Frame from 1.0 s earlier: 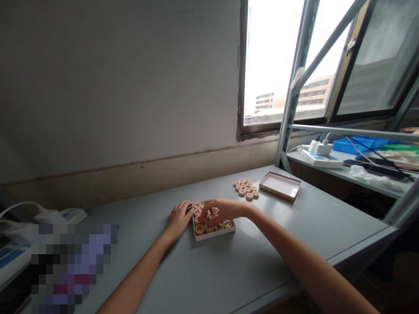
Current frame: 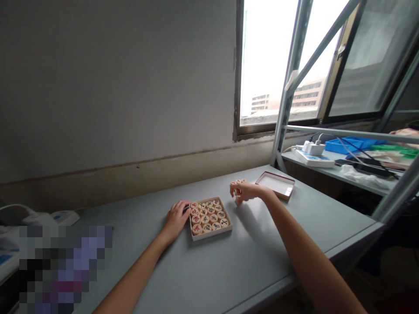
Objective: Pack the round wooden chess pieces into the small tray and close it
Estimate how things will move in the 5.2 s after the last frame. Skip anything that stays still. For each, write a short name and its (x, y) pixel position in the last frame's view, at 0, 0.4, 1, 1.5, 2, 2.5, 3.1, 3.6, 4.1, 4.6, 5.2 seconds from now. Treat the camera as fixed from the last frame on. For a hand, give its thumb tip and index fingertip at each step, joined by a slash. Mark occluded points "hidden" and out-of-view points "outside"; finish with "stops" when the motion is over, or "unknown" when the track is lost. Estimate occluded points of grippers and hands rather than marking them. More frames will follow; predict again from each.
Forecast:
round wooden chess piece: hidden hidden (200, 194) (224, 181) (225, 184) (227, 186) (227, 186) (227, 186) (227, 186) hidden hidden
round wooden chess piece: hidden hidden hidden hidden hidden (195, 213) (232, 186) hidden hidden hidden hidden
round wooden chess piece: hidden hidden hidden hidden hidden hidden (196, 221) (196, 218) (232, 190) (232, 190) (232, 187)
right hand: (239, 203)/(234, 198) (216, 201)/(208, 194) (201, 197)/(202, 191) (224, 184)/(222, 181) (225, 185)/(222, 182) (199, 217)/(193, 212) (229, 190)/(228, 185) (201, 224)/(193, 217) (230, 197)/(227, 190) (231, 196)/(229, 192) (230, 191)/(229, 188)

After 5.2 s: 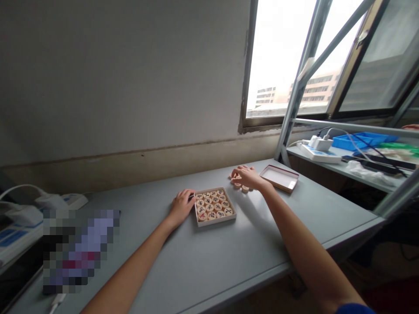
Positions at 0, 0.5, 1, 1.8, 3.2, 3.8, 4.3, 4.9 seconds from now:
left hand: (194, 196)/(196, 194) (194, 196)/(196, 194) (195, 197)/(196, 194) (195, 196)/(196, 194) (291, 269)/(255, 225) unknown
right hand: (234, 182)/(232, 179) (232, 178)/(227, 171) (204, 210)/(195, 210) (207, 216)/(199, 212) (239, 140)/(242, 142) (214, 162)/(213, 165) (222, 193)/(217, 192) (221, 194)/(219, 192)

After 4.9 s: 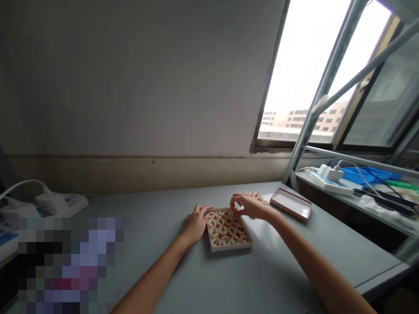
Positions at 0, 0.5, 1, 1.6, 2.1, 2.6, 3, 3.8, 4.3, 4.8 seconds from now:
round wooden chess piece: (234, 213) (237, 195) hidden hidden hidden hidden hidden hidden hidden hidden
round wooden chess piece: hidden hidden (228, 221) (229, 217) (229, 215) (245, 198) (246, 199) (240, 195) hidden hidden
left hand: (206, 214)/(213, 207) (197, 211)/(206, 204) (197, 212)/(208, 209) (197, 211)/(206, 208) stops
right hand: (235, 213)/(233, 211) (236, 195)/(234, 194) (237, 195)/(235, 192) (228, 216)/(223, 213) (228, 217)/(226, 213) (243, 199)/(244, 198) (241, 200)/(245, 200) (239, 198)/(236, 194) (233, 212)/(228, 208) (232, 226)/(228, 220)

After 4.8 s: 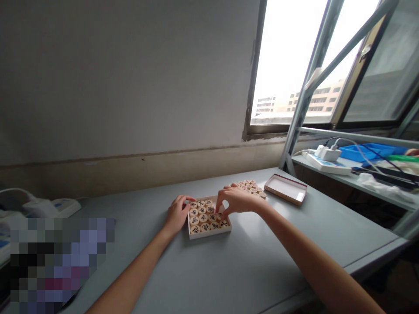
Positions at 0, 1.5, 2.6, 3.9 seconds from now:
right hand: (220, 218)/(216, 212) (224, 207)/(220, 202) (222, 228)/(218, 221) (213, 208)/(205, 205)

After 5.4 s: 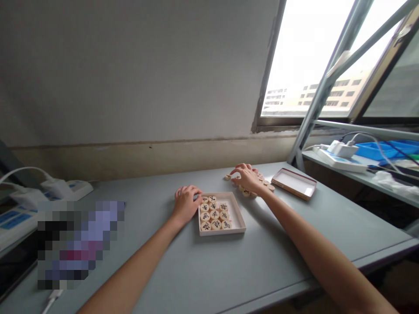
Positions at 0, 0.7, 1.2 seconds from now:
black smartphone: (35, 248) (35, 248) outside
left hand: (200, 195)/(204, 197) (200, 193)/(202, 194) (48, 246)/(7, 243)
right hand: (232, 178)/(231, 174) (231, 182)/(226, 177) (224, 184)/(220, 184)

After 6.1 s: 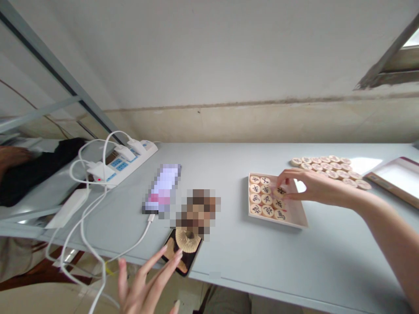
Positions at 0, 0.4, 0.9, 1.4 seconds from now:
left hand: (176, 293)/(180, 260) (174, 292)/(178, 261) (177, 290)/(184, 260) (162, 292)/(168, 264)

